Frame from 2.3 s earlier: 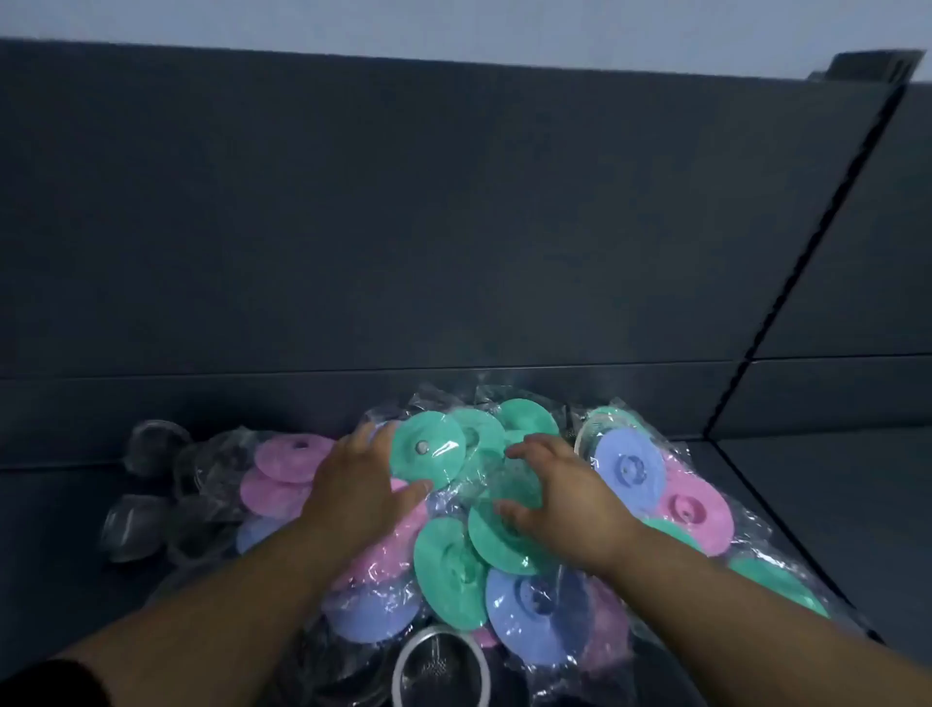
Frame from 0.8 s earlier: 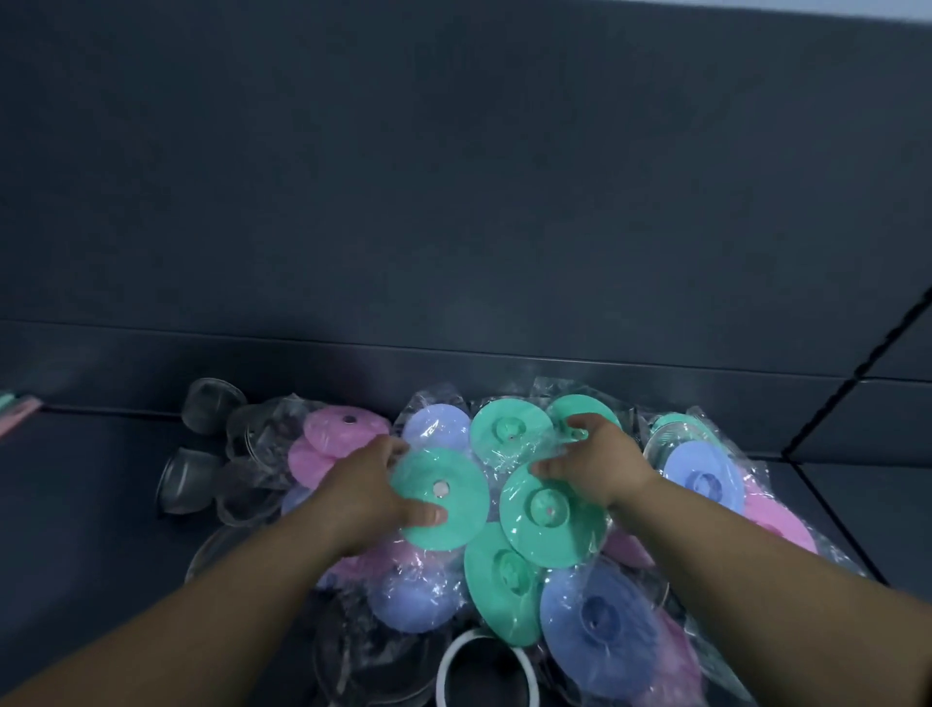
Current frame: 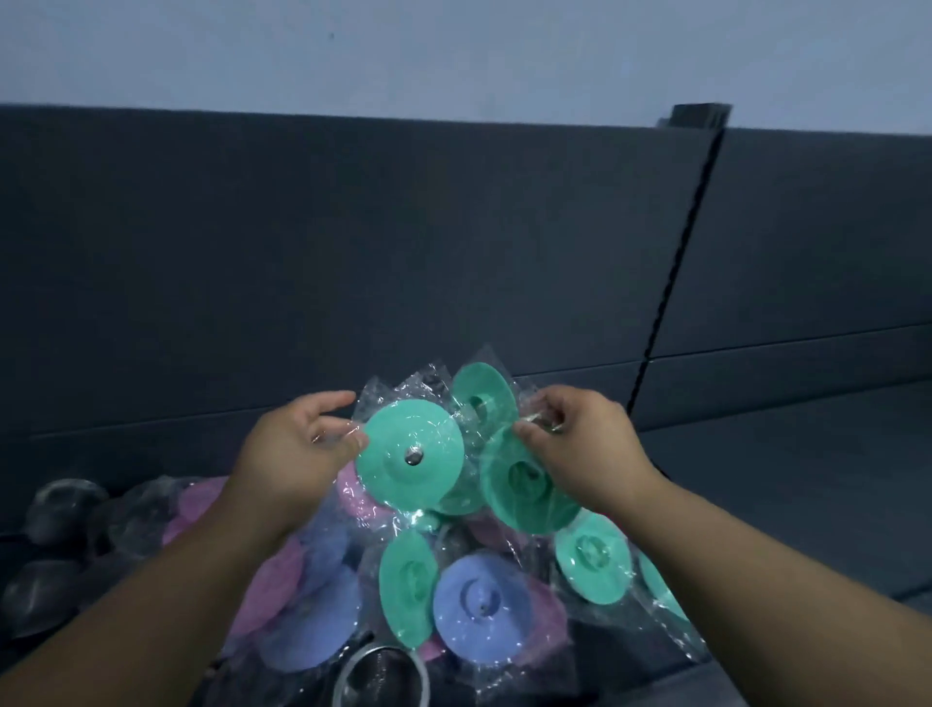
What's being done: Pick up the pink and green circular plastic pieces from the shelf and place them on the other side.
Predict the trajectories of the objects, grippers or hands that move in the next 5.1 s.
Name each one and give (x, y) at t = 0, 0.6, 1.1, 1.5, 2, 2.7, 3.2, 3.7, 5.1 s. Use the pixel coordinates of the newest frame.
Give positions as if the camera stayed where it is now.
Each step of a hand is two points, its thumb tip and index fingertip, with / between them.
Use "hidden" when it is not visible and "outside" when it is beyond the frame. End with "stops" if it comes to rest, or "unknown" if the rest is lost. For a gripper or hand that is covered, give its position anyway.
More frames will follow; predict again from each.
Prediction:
bagged green and pink lids: (408, 458) (925, 554) outside outside (896, 442) outside stops
bagged pair of green lids: (514, 459) outside outside outside outside outside outside stops
left hand: (368, 438)/(359, 396) (913, 524)/(906, 496) outside (922, 426)/(915, 411) (884, 422)/(866, 408) outside/(909, 416) outside/(893, 614) outside (267, 597)/(232, 530)
right hand: (515, 419)/(522, 421) outside outside outside outside outside outside outside (287, 611)/(302, 512)

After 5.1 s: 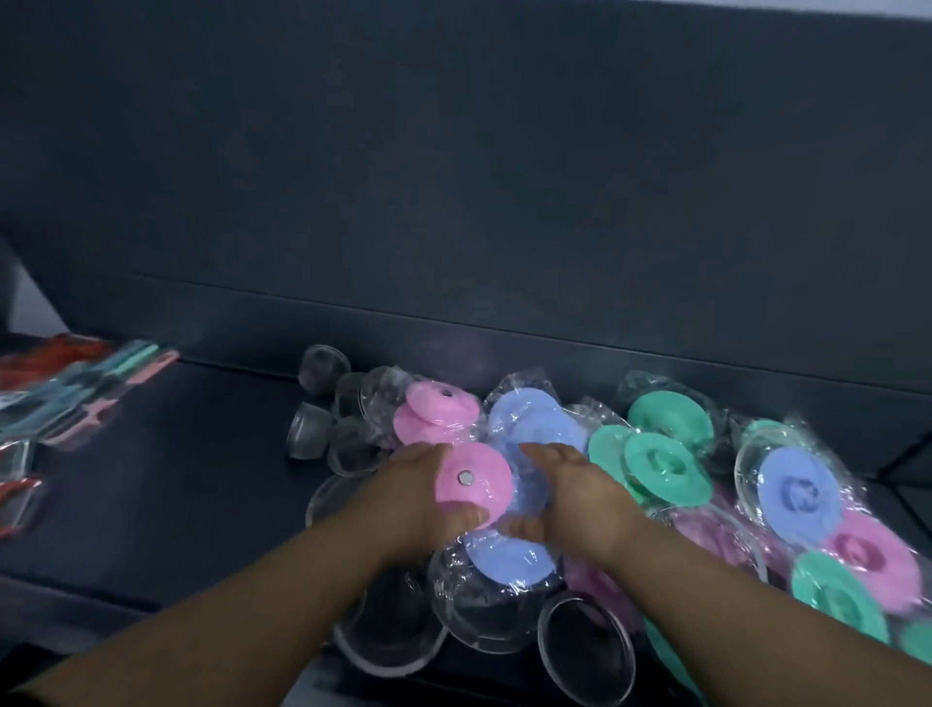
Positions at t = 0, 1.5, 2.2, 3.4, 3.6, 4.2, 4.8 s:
bagged pink and blue lids: (478, 481) (560, 414) (649, 447) outside hidden hidden outside
bagged green and blue lids: (670, 653) (711, 638) (741, 527) hidden hidden hidden outside
left hand: (484, 507)/(454, 434) (565, 431)/(533, 379) (618, 436)/(578, 410) outside outside outside outside
right hand: (496, 526)/(513, 440) (679, 577)/(665, 493) (733, 539)/(748, 455) unknown

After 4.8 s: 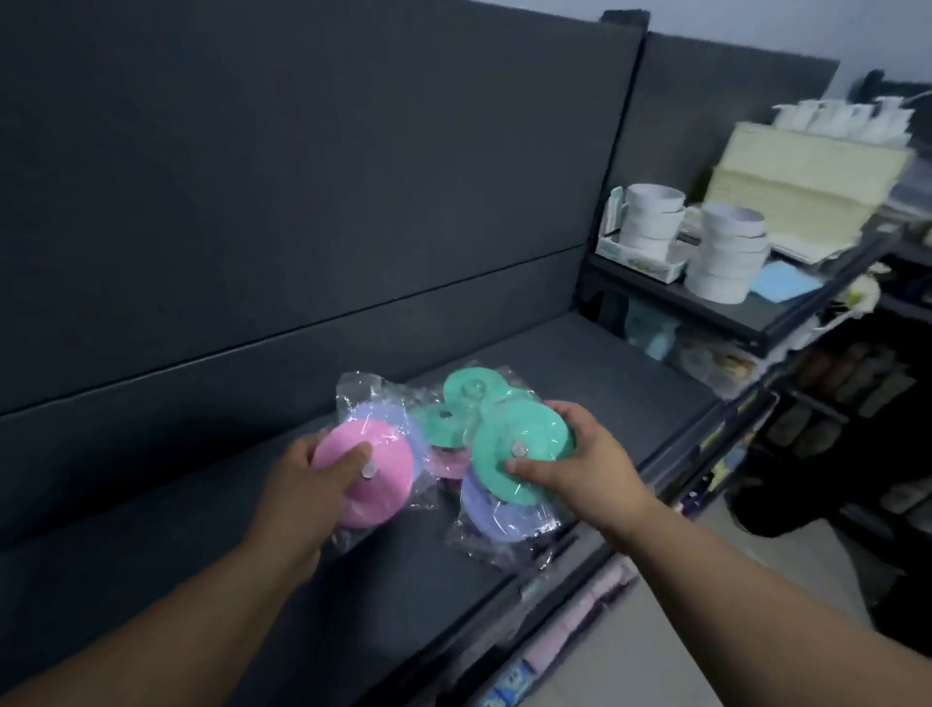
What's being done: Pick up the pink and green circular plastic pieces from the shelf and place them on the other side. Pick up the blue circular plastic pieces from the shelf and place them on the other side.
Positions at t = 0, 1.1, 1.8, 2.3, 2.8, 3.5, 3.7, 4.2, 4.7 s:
bagged green and blue lids: (515, 465) (473, 428) stops
left hand: (366, 445)/(351, 439) outside unknown
right hand: (503, 468)/(533, 408) outside/(213, 679) unknown

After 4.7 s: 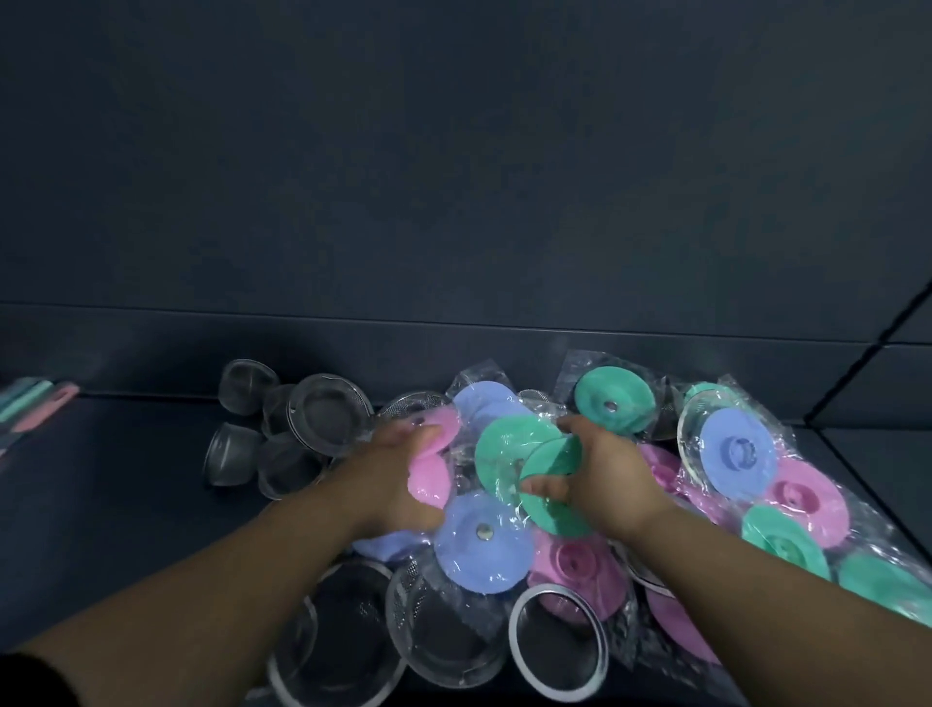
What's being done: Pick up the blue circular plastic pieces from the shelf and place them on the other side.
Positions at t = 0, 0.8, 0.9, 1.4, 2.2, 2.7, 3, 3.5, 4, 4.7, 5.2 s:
bagged pair of pink lids: (433, 456) (422, 428) (419, 421) (432, 379) outside outside outside outside outside outside hidden
bagged pair of green lids: (534, 469) (528, 475) (529, 469) (588, 430) outside outside outside outside outside hidden hidden
left hand: (439, 522)/(445, 422) (408, 451)/(419, 424) (402, 435)/(415, 406) (423, 398)/(414, 370) outside outside outside outside outside outside outside
right hand: (520, 485)/(552, 415) (520, 484)/(540, 438) (523, 481)/(539, 451) (588, 445)/(605, 415) outside outside outside outside outside outside outside

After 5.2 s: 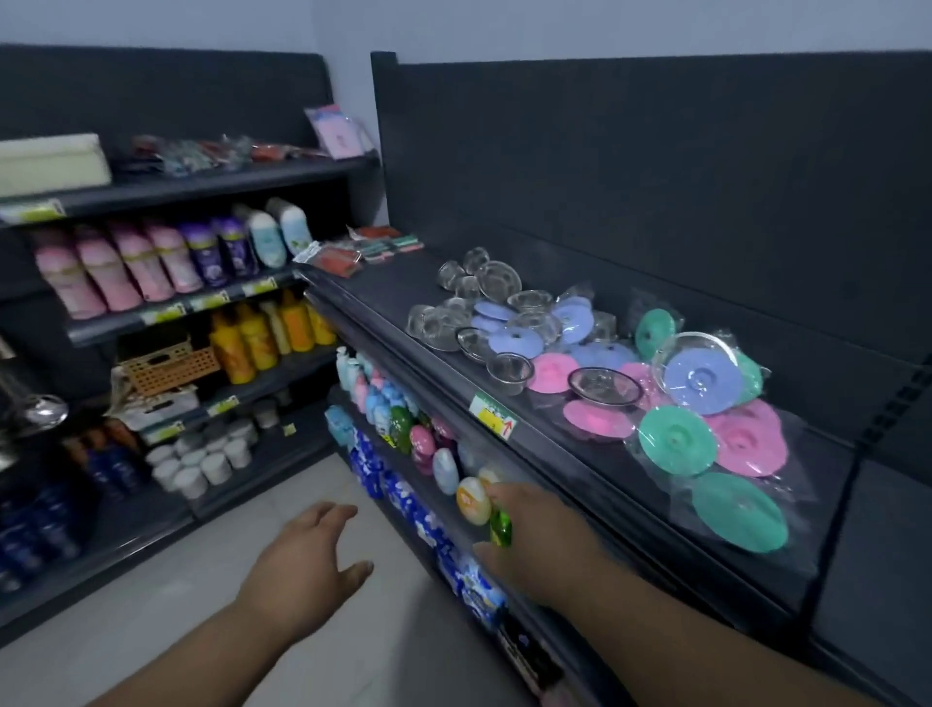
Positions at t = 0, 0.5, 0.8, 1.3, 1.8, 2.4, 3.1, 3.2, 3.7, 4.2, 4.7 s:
bagged blue lids: (494, 312) (494, 312) (494, 312) (494, 312) (500, 309) (505, 307) (525, 268) (534, 275) (551, 288) (520, 293) (499, 284)
bagged blue lids: (515, 343) (515, 343) (512, 338) (526, 334) (531, 321) (574, 322) (603, 295) (601, 303) (583, 322) (596, 338) (569, 350)
left hand: (378, 551)/(362, 492) (424, 348)/(414, 320) (462, 305)/(459, 292) (472, 286)/(479, 284) (491, 300)/(500, 287) (500, 299)/(499, 275) (519, 258)/(523, 252) (524, 264)/(530, 261) (548, 270)/(560, 282) (516, 279)/(523, 274) (495, 268)/(503, 262)
right hand: (471, 539)/(480, 492) (492, 330)/(496, 307) (490, 336)/(513, 311) (517, 329)/(536, 298) (528, 302)/(537, 293) (553, 304)/(610, 303) (593, 273)/(616, 276) (593, 280)/(607, 285) (574, 299)/(587, 302) (575, 311)/(592, 324) (543, 324)/(584, 339)

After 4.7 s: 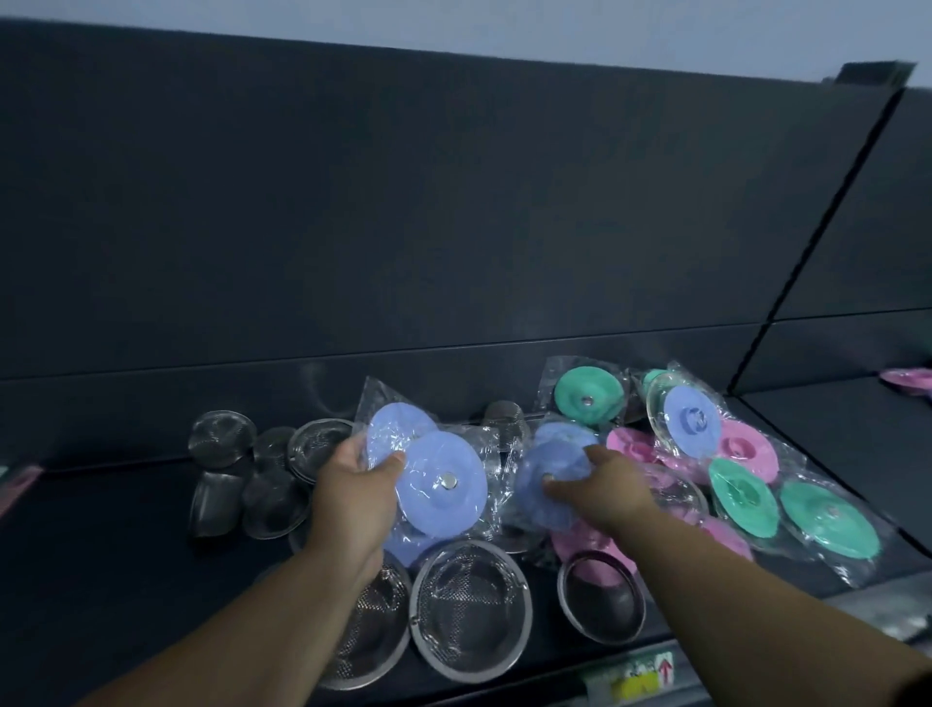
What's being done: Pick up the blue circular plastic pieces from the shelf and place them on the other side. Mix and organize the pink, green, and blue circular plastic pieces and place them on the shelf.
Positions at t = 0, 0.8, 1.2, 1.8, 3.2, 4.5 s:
bagged blue lids: (427, 469) (676, 486) outside outside outside hidden
bagged blue lids: (555, 478) (883, 539) outside outside outside hidden
left hand: (400, 449)/(389, 428) (684, 467)/(675, 446) outside outside outside outside
right hand: (540, 480)/(578, 457) (863, 544)/(899, 519) outside outside outside outside

